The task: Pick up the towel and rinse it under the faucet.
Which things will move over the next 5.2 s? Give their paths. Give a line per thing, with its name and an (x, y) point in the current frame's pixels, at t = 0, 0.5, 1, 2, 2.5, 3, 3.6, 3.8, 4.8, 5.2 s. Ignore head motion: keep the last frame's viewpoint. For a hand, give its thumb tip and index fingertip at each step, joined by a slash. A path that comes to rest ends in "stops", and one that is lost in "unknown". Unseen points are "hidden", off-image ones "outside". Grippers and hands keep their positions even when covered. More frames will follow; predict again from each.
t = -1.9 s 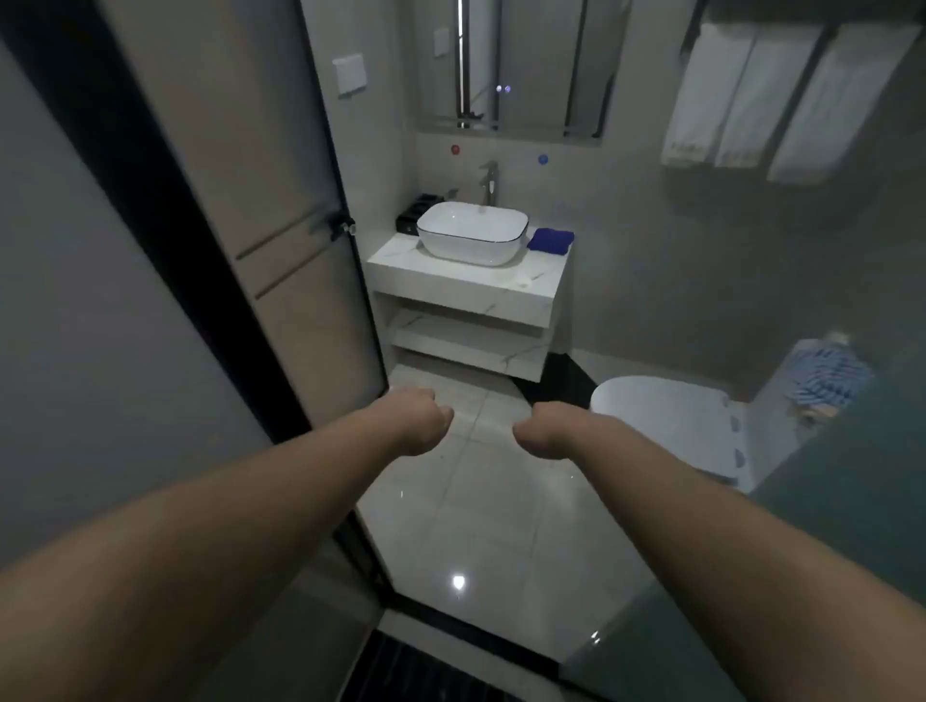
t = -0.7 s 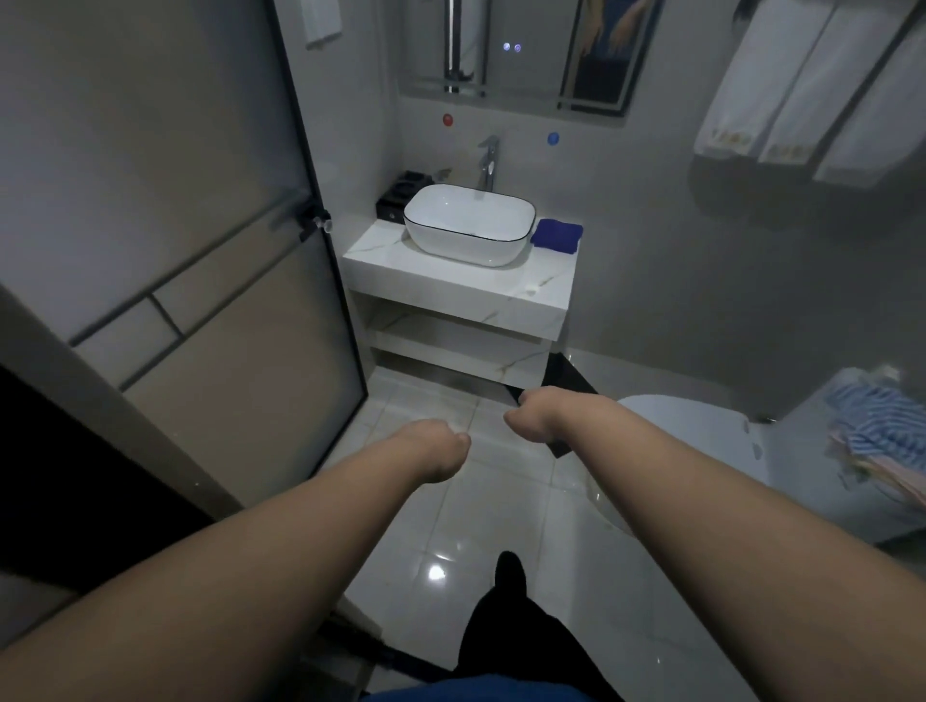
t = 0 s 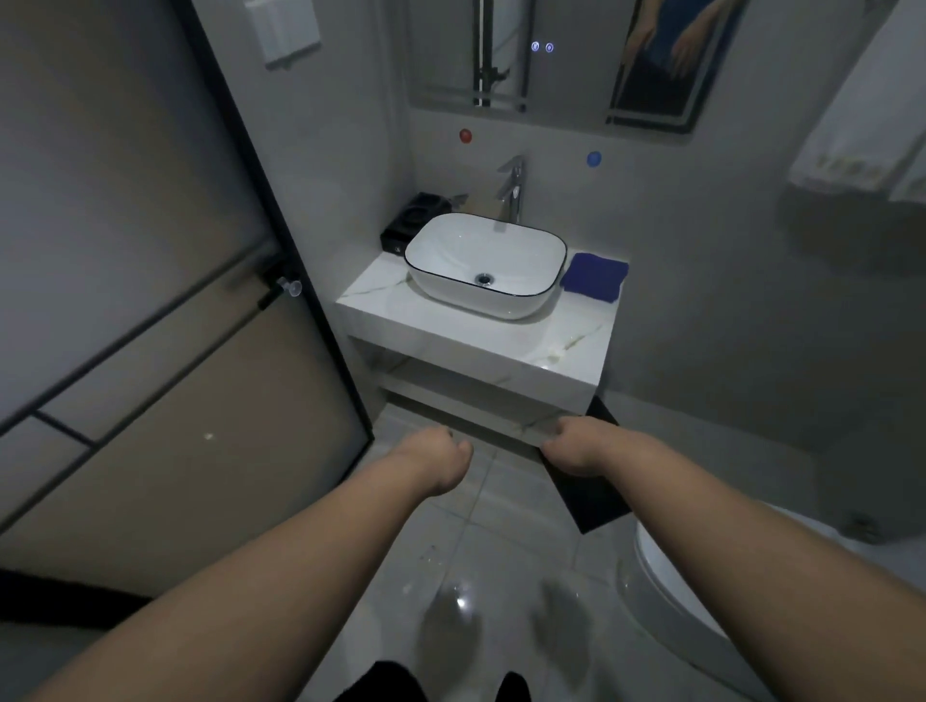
blue towel: (595, 276) (595, 276) (595, 276) (595, 276) (595, 276) (595, 277) (552, 229) (500, 250) (492, 248) (489, 241)
left hand: (458, 439)/(438, 436) (454, 332)/(440, 342) (464, 259)/(458, 266) (484, 218)/(479, 220) (524, 233)/(525, 237) (495, 249)/(499, 253) (523, 200)/(527, 227) (509, 230)/(511, 241) (509, 221)/(504, 232) (487, 213)/(486, 240)
right hand: (547, 440)/(561, 426) (516, 336)/(528, 331) (506, 259)/(515, 263) (514, 222)/(523, 225) (569, 228)/(569, 232) (569, 276)/(594, 269) (558, 209)/(553, 208) (511, 227)/(508, 232) (512, 209)/(507, 214) (492, 214)/(487, 219)

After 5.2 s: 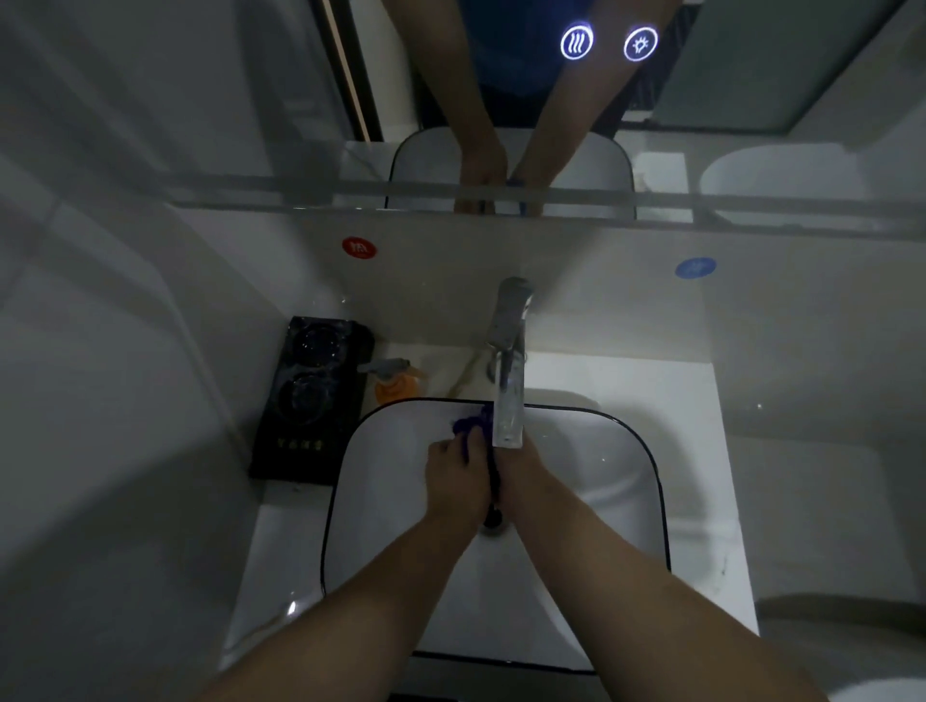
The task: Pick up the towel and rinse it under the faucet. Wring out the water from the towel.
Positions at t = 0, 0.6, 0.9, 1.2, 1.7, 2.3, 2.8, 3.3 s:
blue towel: (480, 449) (519, 461) (505, 467) (466, 481) (523, 467) (471, 499) (441, 522) (497, 509)
left hand: (471, 426)/(477, 455) (517, 425)/(522, 434) (499, 421)/(504, 425) (474, 422)/(498, 461) (526, 430)/(520, 437) (489, 480)/(468, 471) (449, 509)/(447, 504) (532, 507)/(521, 498)
right hand: (479, 418)/(471, 429) (515, 409)/(486, 434) (495, 418)/(481, 419) (463, 443)/(459, 449) (531, 447)/(493, 448) (550, 385)/(535, 351) (512, 450)/(484, 446) (507, 466)/(492, 458)

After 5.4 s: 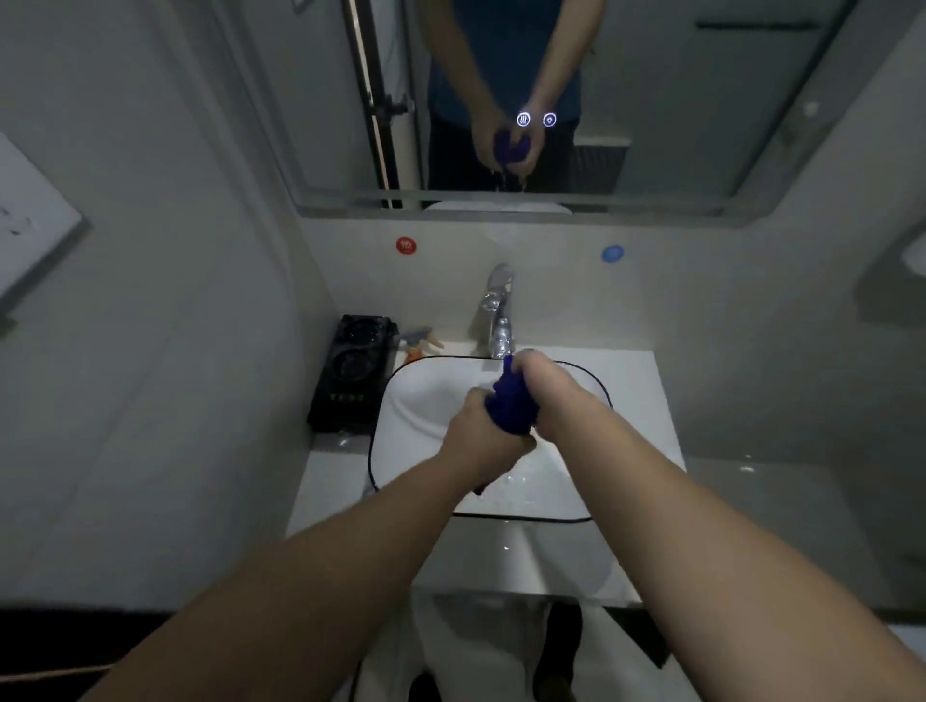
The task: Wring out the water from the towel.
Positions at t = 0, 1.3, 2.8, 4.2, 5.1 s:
blue towel: (509, 402) (616, 393) (536, 366) (532, 421) (514, 335)
left hand: (529, 445)/(505, 412) (672, 400)/(644, 409) (554, 372)/(574, 382) (531, 432)/(516, 412) (497, 342)/(502, 318)
right hand: (506, 365)/(504, 373) (560, 344)/(559, 351) (500, 313)/(484, 316) (538, 395)/(526, 401) (550, 312)/(539, 321)

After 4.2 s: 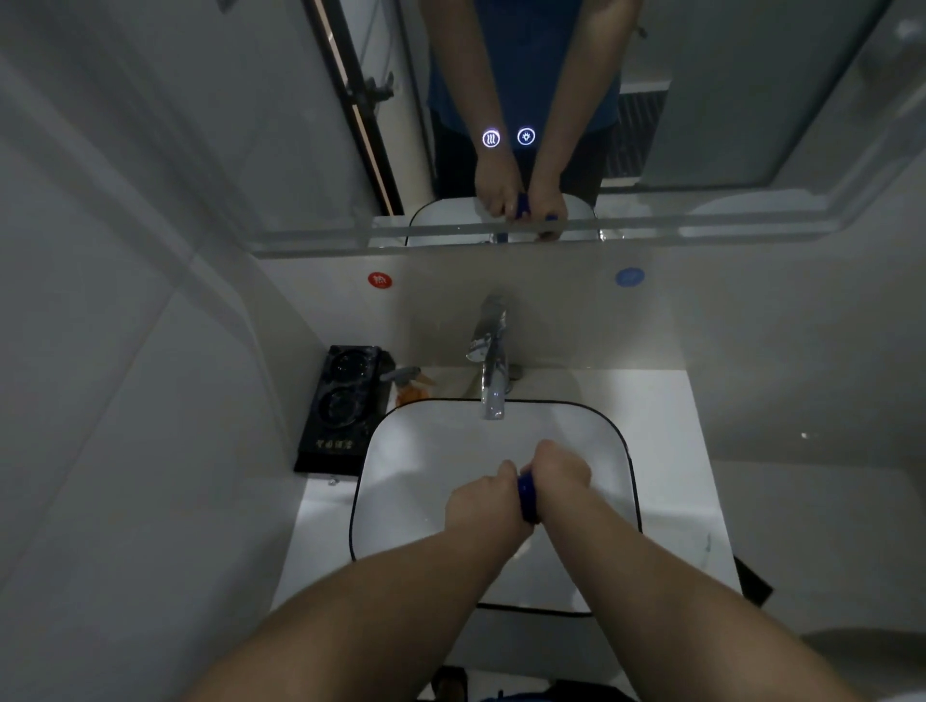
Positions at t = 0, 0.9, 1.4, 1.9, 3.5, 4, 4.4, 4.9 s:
blue towel: (528, 496) (487, 431) (429, 421) (473, 446) (520, 352) (514, 334) (509, 319) (503, 301)
left hand: (526, 513)/(510, 486) (459, 455)/(473, 406) (372, 346)/(392, 364) (445, 342)/(441, 311) (546, 224)/(551, 251) unknown
right hand: (535, 464)/(522, 468) (534, 396)/(521, 407) (546, 386)/(534, 372) (537, 428)/(508, 411) unknown

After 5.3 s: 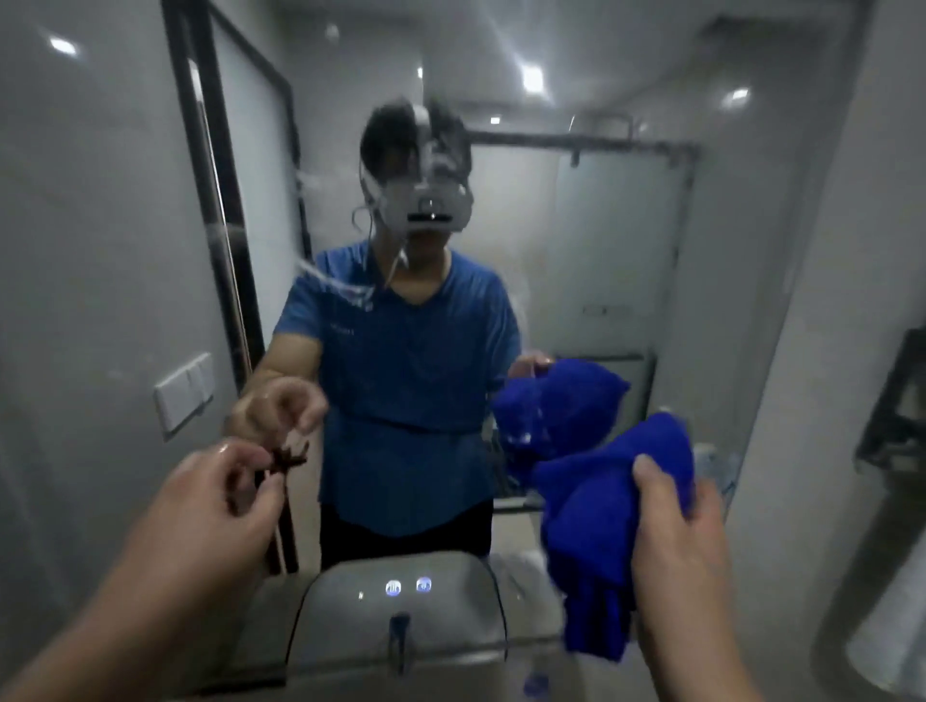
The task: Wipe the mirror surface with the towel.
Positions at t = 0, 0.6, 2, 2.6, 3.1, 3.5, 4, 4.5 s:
blue towel: (603, 521) (533, 418) (386, 208) outside (281, 205) (179, 109) (253, 89) (90, 240)
left hand: (283, 482)/(272, 478) (276, 474)/(232, 437) (277, 433)/(235, 430) (20, 355)/(1, 335) (14, 364)/outside (11, 370)/(4, 339) outside outside
right hand: (640, 449)/(647, 466) (485, 441)/(507, 383) (295, 241)/(294, 167) outside (199, 252)/(177, 177) (75, 155)/(90, 82) (175, 162)/(153, 72) (10, 316)/outside

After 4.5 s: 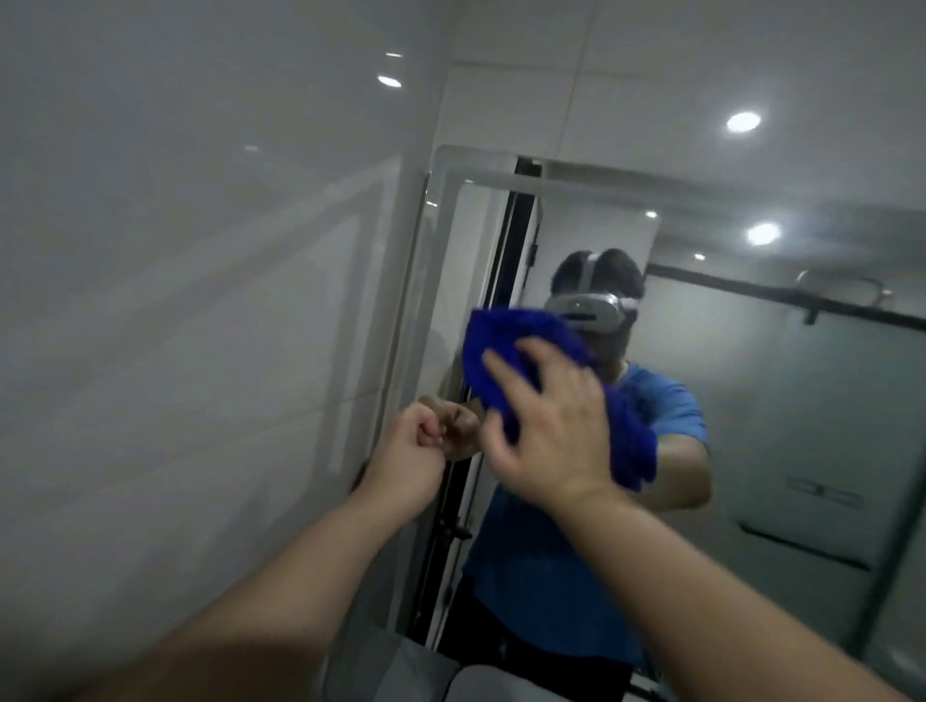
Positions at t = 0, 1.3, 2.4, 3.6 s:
blue towel: (550, 379) (424, 416) (817, 261) (651, 206)
left hand: (427, 459)/(433, 444) (331, 551)/(350, 539) (424, 594)/(417, 511) (464, 328)/(462, 273)
right hand: (489, 416)/(494, 357) (379, 467)/(383, 424) (767, 270)/(795, 224) (575, 242)/(594, 169)

